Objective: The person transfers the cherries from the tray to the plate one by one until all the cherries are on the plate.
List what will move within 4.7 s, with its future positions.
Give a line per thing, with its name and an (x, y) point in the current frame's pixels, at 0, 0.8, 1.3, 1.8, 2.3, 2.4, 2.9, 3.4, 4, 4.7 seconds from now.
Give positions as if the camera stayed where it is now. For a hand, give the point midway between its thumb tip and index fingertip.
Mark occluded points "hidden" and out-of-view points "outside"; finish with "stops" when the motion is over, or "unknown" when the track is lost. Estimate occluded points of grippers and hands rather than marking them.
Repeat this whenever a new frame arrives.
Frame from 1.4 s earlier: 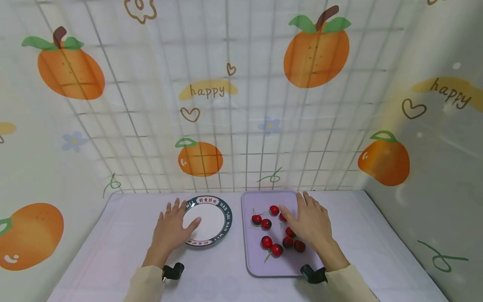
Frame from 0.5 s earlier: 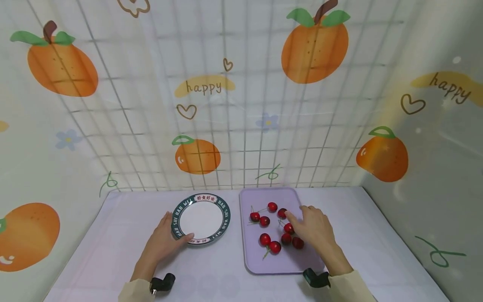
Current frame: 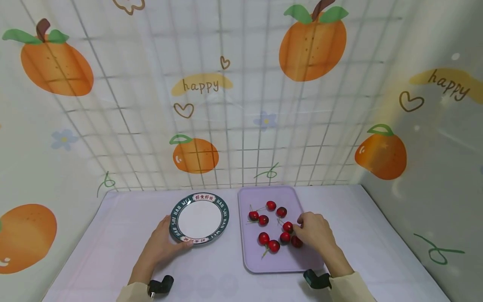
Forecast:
pair of red cherries joined by stems: (291, 239) (291, 239) (290, 241) (291, 242) (294, 234) (293, 230) (282, 212) (264, 202) (242, 202) (221, 210)
right hand: (310, 223) (310, 228) (305, 227) (307, 227) (311, 218) (311, 215) (302, 201) (283, 192) (262, 193) (242, 201)

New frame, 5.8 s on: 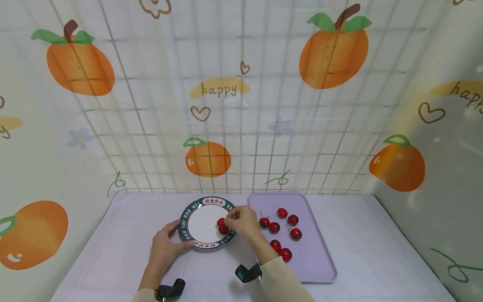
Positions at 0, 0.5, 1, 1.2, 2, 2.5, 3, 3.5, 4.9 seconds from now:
right hand: (243, 217) (243, 218) (249, 213) (254, 210) (286, 205) (303, 211) (312, 218) (312, 225) (311, 227)

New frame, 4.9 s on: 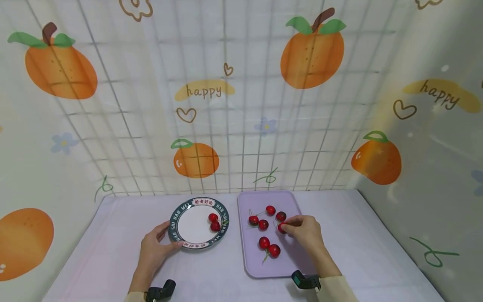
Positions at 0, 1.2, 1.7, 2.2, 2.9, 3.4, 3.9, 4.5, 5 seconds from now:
single red cherry: (282, 227) (271, 205) (253, 202) (233, 205) (215, 212) (207, 220) (202, 225) (199, 230) (198, 232)
right hand: (298, 222) (287, 200) (269, 196) (250, 199) (233, 205) (223, 212) (219, 218) (214, 222) (213, 225)

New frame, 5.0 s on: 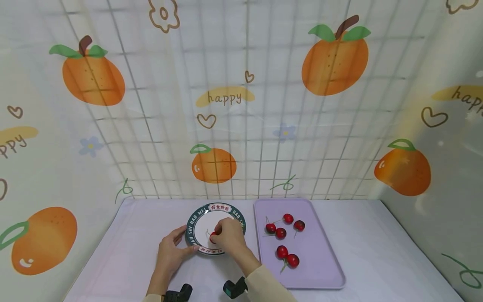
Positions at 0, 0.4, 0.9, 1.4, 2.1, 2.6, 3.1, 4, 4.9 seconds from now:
right hand: (230, 231) (229, 232) (229, 233) (234, 228) (263, 217) (290, 218) (308, 225) (311, 231) (318, 224)

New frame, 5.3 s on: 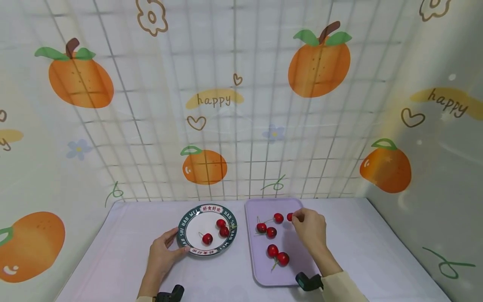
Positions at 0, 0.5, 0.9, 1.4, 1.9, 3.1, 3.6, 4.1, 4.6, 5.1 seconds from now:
single red cherry: (291, 216) (282, 208) (263, 204) (241, 203) (222, 209) (213, 229) stops
right hand: (307, 214) (298, 205) (281, 202) (261, 200) (240, 205) (231, 223) (232, 227) (232, 232) (235, 230) (250, 221)

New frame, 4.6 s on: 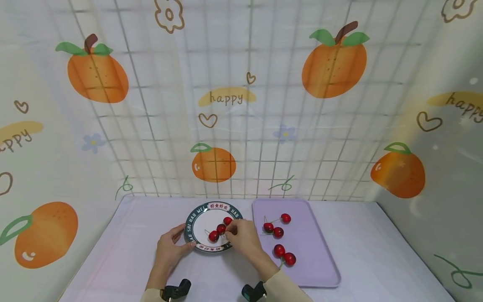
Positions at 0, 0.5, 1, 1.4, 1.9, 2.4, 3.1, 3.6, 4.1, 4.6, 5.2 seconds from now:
single red cherry: (278, 232) (278, 232) (278, 232) (278, 232) (278, 232) (278, 232) (277, 232) (278, 231) (276, 225) (265, 221) (243, 223)
right hand: (242, 228) (257, 221) (277, 217) (289, 218) (294, 222) (293, 226) (292, 228) (292, 227) (291, 221) (280, 218) (259, 220)

